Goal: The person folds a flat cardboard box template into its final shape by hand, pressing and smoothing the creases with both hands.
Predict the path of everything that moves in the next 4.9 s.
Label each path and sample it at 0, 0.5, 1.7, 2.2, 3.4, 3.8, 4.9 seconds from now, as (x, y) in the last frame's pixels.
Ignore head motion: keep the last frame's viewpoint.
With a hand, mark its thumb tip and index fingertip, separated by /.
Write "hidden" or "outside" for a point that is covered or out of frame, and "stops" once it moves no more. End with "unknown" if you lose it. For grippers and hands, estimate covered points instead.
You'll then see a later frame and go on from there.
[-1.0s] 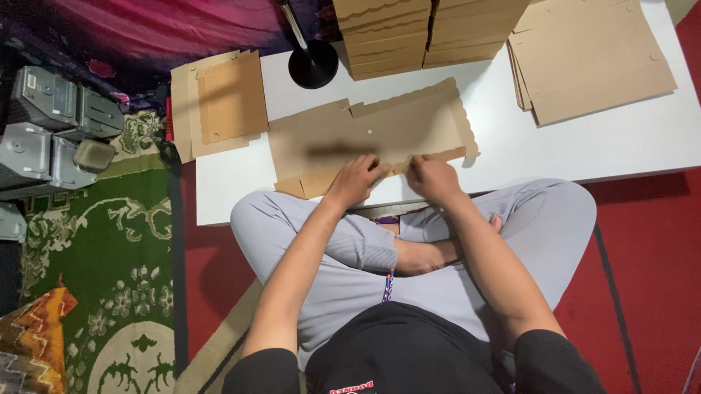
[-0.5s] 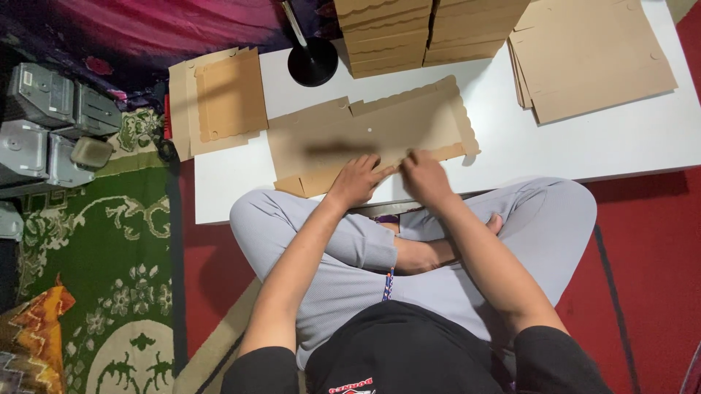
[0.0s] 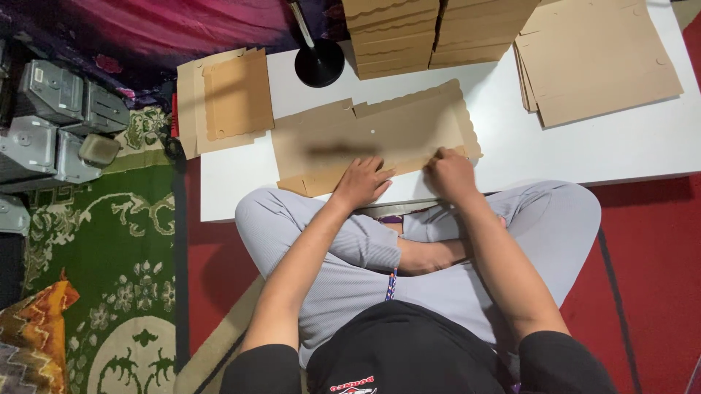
flat brown cardboard box template with scalloped edges: (376, 137) (375, 138) (365, 145) stops
right hand: (428, 171)/(432, 169) (398, 176)/(403, 176) (416, 175)/(419, 172) (403, 177)/(411, 172) (404, 176)/(406, 175) (435, 164)/(441, 160) (434, 166)/(437, 161)

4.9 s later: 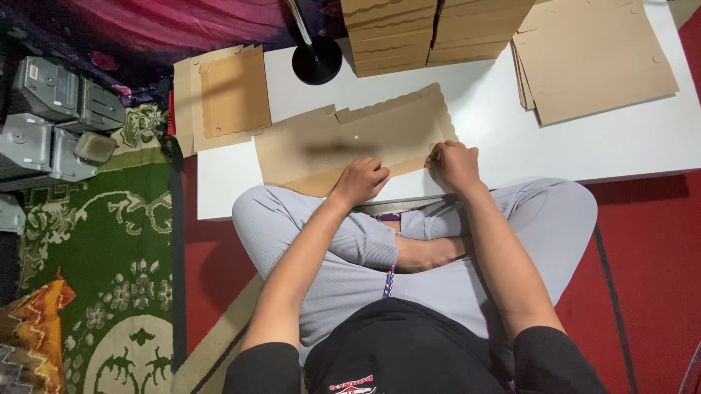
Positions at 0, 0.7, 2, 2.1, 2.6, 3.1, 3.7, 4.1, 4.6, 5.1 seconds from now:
flat brown cardboard box template with scalloped edges: (358, 142) (358, 143) (355, 142) (355, 142) (355, 143) (354, 142) (355, 143) (346, 143) (340, 146) (340, 147)
right hand: (432, 164)/(435, 160) (428, 163)/(432, 160) (401, 178)/(403, 175) (408, 173)/(411, 171) (398, 174)/(404, 170) (431, 163)/(433, 160) (426, 167)/(425, 164) (443, 170)/(439, 149) (431, 165)/(440, 145) (431, 164)/(435, 151)

